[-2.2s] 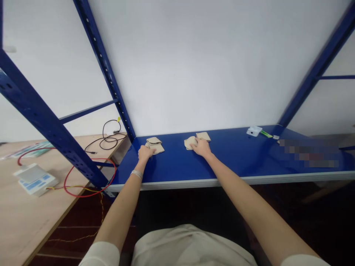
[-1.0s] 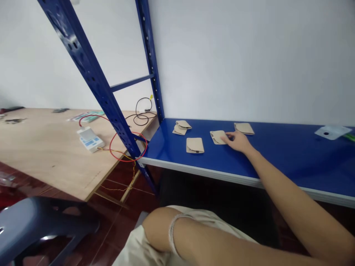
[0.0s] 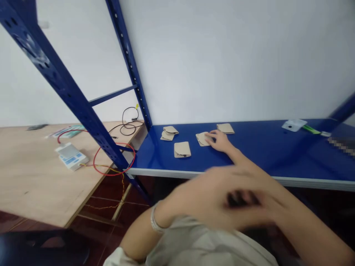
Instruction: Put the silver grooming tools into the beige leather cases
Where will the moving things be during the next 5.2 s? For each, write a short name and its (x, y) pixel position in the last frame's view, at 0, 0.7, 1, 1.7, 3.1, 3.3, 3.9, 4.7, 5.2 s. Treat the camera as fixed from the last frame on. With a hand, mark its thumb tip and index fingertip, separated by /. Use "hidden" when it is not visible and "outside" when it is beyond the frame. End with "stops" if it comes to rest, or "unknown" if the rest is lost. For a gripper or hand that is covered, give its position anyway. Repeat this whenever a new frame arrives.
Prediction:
beige leather case: (204, 139) (202, 142) (201, 144) (200, 141) (202, 144) (199, 143) (197, 139) (195, 144) (194, 138)
flat silver nail file: hidden hidden hidden (196, 143) (198, 139) (211, 133) hidden hidden (220, 146)
bunch of silver grooming tools: hidden (196, 144) (194, 144) (190, 143) (191, 143) (191, 143) (190, 140) (190, 135) (204, 131)
right hand: (207, 140)/(206, 134) (200, 138)/(197, 139) (195, 137)/(196, 140) (211, 137)/(209, 138) (198, 132)/(198, 131) (214, 129)/(214, 129) (202, 138)/(203, 132) (188, 139)/(189, 134) (201, 129)/(205, 126)

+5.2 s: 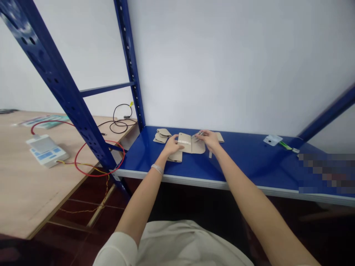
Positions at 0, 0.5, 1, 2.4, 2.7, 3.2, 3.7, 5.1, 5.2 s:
beige leather case: (191, 144) (190, 143) (205, 141) stops
beige leather case: (176, 157) (176, 157) (175, 153) (177, 148) (175, 149) (175, 150) hidden (180, 155) (181, 156)
bunch of silver grooming tools: (197, 137) (198, 155) (197, 154) (201, 155) stops
flat silver nail file: hidden hidden hidden (175, 149) (175, 149) (175, 146) (177, 147) (208, 152) (208, 152)
left hand: (184, 148)/(181, 136) (183, 145)/(180, 135) (178, 152)/(166, 147) (164, 144)/(167, 146) (176, 150)/(169, 144) (177, 155)/(167, 141) unknown
right hand: (194, 135)/(199, 133) (194, 156)/(195, 152) (195, 153)/(196, 149) (189, 149)/(188, 140) (176, 146)/(175, 143) (174, 146)/(175, 142) (176, 146)/(174, 143) (169, 148)/(167, 146) (169, 148)/(168, 145)

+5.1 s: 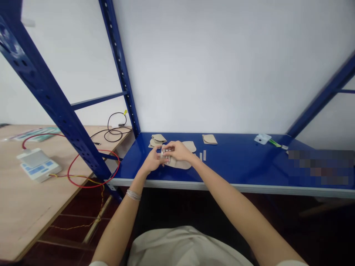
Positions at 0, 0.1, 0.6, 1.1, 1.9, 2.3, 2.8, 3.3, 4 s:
beige leather case: (175, 160) (176, 161) (178, 161) (172, 155) (165, 157) (159, 165) stops
beige leather case: (159, 137) (159, 137) (159, 137) (159, 137) (159, 137) (159, 137) (159, 139) (163, 144) (163, 151)
bunch of silver grooming tools: (165, 154) (166, 155) (169, 154) (194, 147) (196, 154) (200, 156) stops
bunch of silver grooming tools: hidden hidden hidden hidden hidden hidden (159, 140) (159, 143) (159, 150)
left hand: (172, 161)/(165, 147) (171, 162)/(166, 147) (173, 161)/(167, 147) (167, 157)/(163, 146) (158, 155)/(154, 146) (149, 161)/(144, 157) (146, 155)/(140, 157) (156, 144)/(159, 148) (165, 155)/(162, 151)
right hand: (164, 154)/(162, 151) (164, 154)/(163, 151) (169, 152)/(167, 148) (192, 142)/(193, 141) (192, 150)/(192, 149) (168, 146)/(167, 144) (163, 138)/(162, 139) (169, 141)/(165, 145) (166, 146)/(163, 143)

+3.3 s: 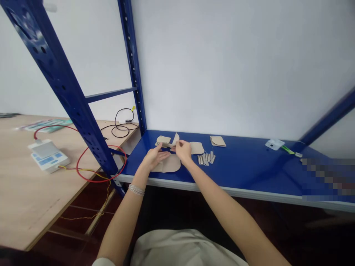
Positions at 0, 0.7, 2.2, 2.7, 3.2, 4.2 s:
beige leather case: (171, 143) (172, 150) hidden (182, 156) (184, 166) (182, 159)
flat silver nail file: hidden (173, 147) (201, 143) (207, 151) (212, 155) hidden
bunch of silver grooming tools: (166, 142) (167, 149) hidden (171, 151) (174, 152) (191, 142)
left hand: (164, 142)/(166, 147) (173, 154)/(170, 149) unknown
right hand: (177, 140)/(173, 144) (174, 145)/(171, 141) (198, 141)/(199, 141) (201, 146)/(201, 145) (168, 149)/(172, 149) (190, 136)/(190, 139)

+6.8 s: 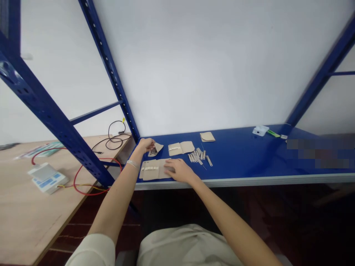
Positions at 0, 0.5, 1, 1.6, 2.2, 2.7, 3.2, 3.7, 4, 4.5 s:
beige leather case: (155, 149) (168, 156) (174, 160) (169, 158) (172, 158) (170, 159) (172, 160) (175, 158) stops
flat silver nail file: hidden hidden hidden hidden (168, 158) (168, 157) (168, 157) (177, 144) (201, 149) hidden
bunch of silver grooming tools: (153, 151) (164, 158) (173, 160) (166, 160) (161, 160) (162, 160) (162, 160) (163, 160) (162, 159) (165, 161)
left hand: (156, 143)/(154, 143) (167, 148)/(165, 152) (169, 155)/(162, 152) (173, 163)/(172, 161) (171, 160)/(169, 157) (171, 161)/(166, 155) (171, 161)/(166, 155) (172, 160)/(168, 155) (171, 159)/(167, 154) (175, 166)/(169, 156)
right hand: (165, 171)/(163, 166) (166, 166)/(174, 146) (183, 155)/(179, 152) (175, 159)/(171, 152) (183, 151)/(178, 146) (168, 152)/(167, 153) (165, 155)/(166, 154) (179, 137)/(180, 138) (200, 143)/(202, 143) (189, 144)/(191, 144)

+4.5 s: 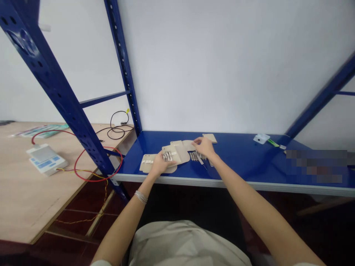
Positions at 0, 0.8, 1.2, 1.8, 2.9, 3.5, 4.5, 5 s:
beige leather case: (158, 168) (158, 168) (158, 168) (158, 168) (158, 168) (161, 167) (157, 164) (162, 160)
beige leather case: (158, 163) (158, 163) (158, 163) (158, 163) (158, 163) (161, 164) (157, 161) (162, 157)
beige leather case: (176, 154) (178, 159) (180, 158) (178, 153) (165, 157) (163, 157) (158, 157) (162, 153)
bunch of silver grooming tools: (168, 156) (168, 155) (170, 152) (200, 147) (201, 152) stops
left hand: (176, 162)/(171, 152) (175, 163)/(171, 151) (177, 163)/(171, 148) (176, 160)/(168, 147) (167, 170)/(164, 152) (159, 174)/(159, 152) (154, 160)/(151, 155) (160, 159)/(154, 149)
right hand: (192, 143)/(193, 143) (167, 157)/(165, 156) (169, 151)/(168, 150) (197, 144)/(198, 143) (196, 165)/(202, 149) (166, 167)/(168, 155) (164, 162)/(165, 155) (170, 158)/(171, 150)

